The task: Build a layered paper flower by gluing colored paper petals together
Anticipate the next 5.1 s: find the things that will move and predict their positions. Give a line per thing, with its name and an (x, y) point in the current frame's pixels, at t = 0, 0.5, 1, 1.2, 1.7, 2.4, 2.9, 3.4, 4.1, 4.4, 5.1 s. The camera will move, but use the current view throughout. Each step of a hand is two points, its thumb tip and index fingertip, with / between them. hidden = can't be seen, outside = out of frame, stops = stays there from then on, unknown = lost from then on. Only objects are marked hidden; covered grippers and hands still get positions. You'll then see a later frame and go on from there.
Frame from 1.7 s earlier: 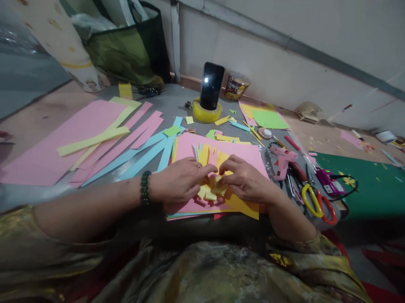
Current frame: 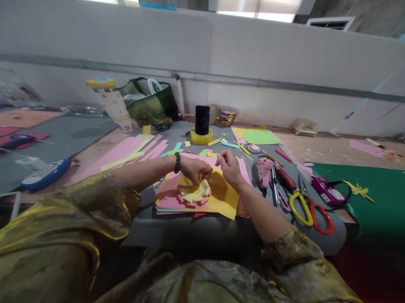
layered yellow and pink paper flower: (195, 192) (190, 186) (199, 147) (202, 150) (205, 156) (204, 166) stops
left hand: (195, 185)/(204, 181) (190, 177)/(192, 174) (195, 151)/(195, 139) (199, 156)/(195, 143) (206, 162)/(203, 152) (200, 160)/(191, 143) (198, 151)/(191, 154) (202, 152)/(201, 159) (197, 150)/(209, 161) (190, 140)/(206, 157) (193, 153)/(209, 169)
right hand: (217, 155)/(220, 159) (219, 153)/(223, 159) (225, 148)/(227, 150) (210, 157)/(216, 148) (207, 162)/(213, 149) (223, 146)/(229, 154) (217, 152)/(220, 157) (206, 160)/(207, 165) (209, 158)/(212, 165) (209, 157)/(210, 163) (211, 155)/(214, 162)

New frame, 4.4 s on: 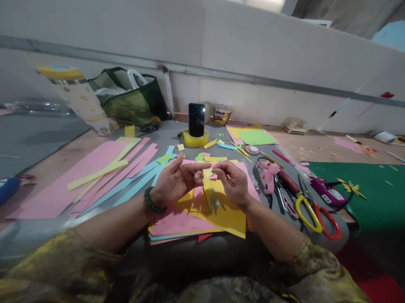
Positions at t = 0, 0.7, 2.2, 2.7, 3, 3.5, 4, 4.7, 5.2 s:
small green paper leaf: hidden hidden hidden hidden hidden (243, 129) (213, 175) (211, 200) hidden
left hand: (190, 148)/(210, 168) (196, 165)/(214, 181) (214, 200)/(202, 204) (214, 200)/(203, 205) (213, 200)/(203, 205) (213, 200)/(202, 205) (212, 181)/(211, 174) (208, 202)/(208, 211) (205, 200)/(204, 208)
right hand: (214, 168)/(213, 173) (217, 166)/(220, 173) (245, 140)/(248, 139) (232, 142)/(236, 139) (227, 136)/(230, 134) (240, 126)/(245, 129) (214, 167)/(221, 176) (259, 181)/(265, 195) (261, 178)/(268, 187)

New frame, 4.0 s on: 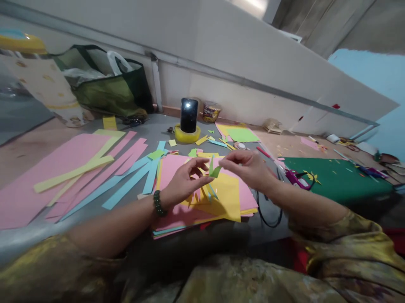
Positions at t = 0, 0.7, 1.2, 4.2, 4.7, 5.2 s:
small green paper leaf: (214, 169) (209, 192) hidden hidden hidden hidden
pink hot glue gun: (254, 167) (254, 167) (255, 167) (222, 165) (218, 165) (238, 152)
left hand: (213, 175)/(209, 169) (206, 194)/(206, 202) (202, 193)/(201, 201) (196, 188)/(201, 190) (197, 188)/(201, 187) (194, 189)/(199, 193)
right hand: (217, 161)/(221, 169) (253, 174)/(256, 185) (249, 171)/(254, 180) (218, 173)/(224, 178) (212, 172)/(224, 177) (229, 160)/(235, 167)

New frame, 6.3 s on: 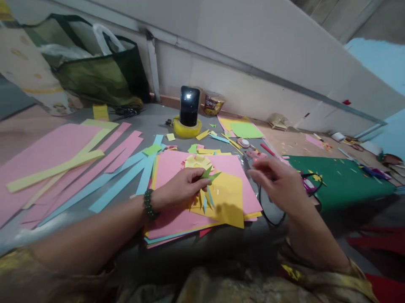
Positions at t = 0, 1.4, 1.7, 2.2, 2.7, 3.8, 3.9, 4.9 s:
small green paper leaf: (211, 175) (205, 165) stops
left hand: (217, 182)/(201, 188) (191, 185)/(193, 192) (191, 186)/(194, 191) stops
right hand: (247, 170)/(248, 170) (208, 162)/(207, 165) (207, 161)/(208, 164) (208, 163)/(207, 165) (206, 162)/(206, 162) (207, 168)/(206, 173) (207, 168)/(206, 173) (207, 165)/(202, 168)

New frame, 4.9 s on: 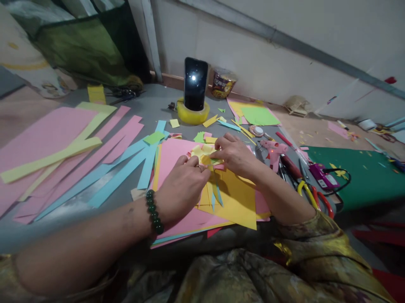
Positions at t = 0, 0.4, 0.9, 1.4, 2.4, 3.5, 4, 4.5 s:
left hand: (197, 178)/(203, 183) (197, 177)/(203, 181) (198, 178)/(202, 182) (198, 178)/(201, 183) (178, 132)/(177, 123) (176, 123)/(168, 123) (180, 122)/(172, 128) (173, 109)/(170, 126)
right hand: (216, 156)/(209, 159) (217, 158)/(216, 165) (219, 153)/(214, 160) (212, 153)/(216, 132) (217, 137)/(219, 136) (219, 153)/(234, 163) (206, 160)/(222, 167) (204, 158)/(219, 165)

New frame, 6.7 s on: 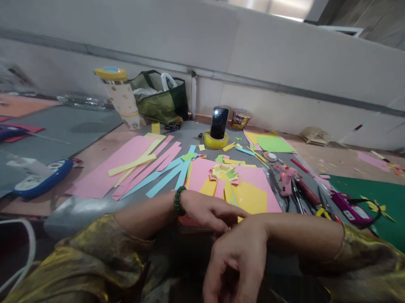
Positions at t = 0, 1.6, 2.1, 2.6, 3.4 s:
left hand: (238, 255)/(257, 242) (216, 151)/(214, 157) (212, 153)/(212, 152) (215, 154)/(213, 154) (230, 164)/(228, 165)
right hand: outside (271, 180)/(285, 191) (313, 167)/(317, 163) (318, 156)/(321, 158) (230, 165)/(229, 170)

